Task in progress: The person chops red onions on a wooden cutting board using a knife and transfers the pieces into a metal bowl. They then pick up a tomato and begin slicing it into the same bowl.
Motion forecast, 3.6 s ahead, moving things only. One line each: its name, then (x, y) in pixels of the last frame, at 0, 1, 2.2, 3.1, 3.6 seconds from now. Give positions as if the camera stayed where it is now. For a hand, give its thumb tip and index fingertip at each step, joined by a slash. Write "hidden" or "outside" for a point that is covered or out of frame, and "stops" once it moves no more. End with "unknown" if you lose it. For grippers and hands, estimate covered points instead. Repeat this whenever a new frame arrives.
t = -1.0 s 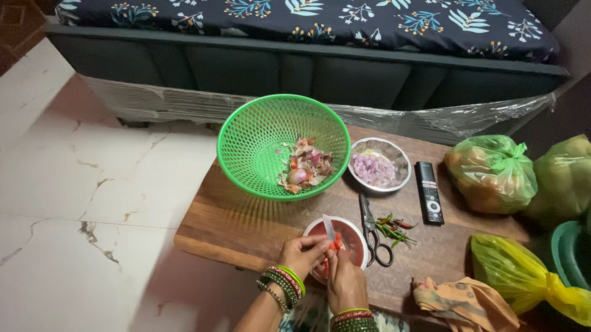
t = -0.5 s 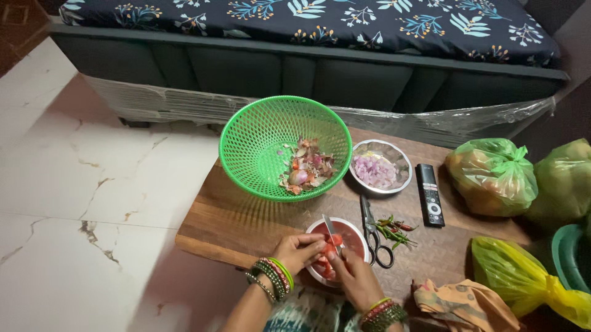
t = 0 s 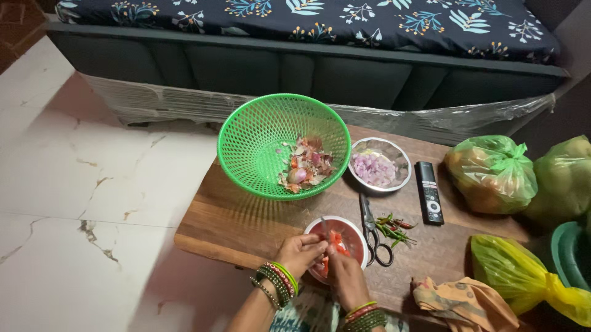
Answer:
right hand: (334, 248)/(327, 263) (337, 245)/(340, 272) (342, 245)/(340, 273) (332, 250)/(334, 254) (335, 246)/(328, 248)

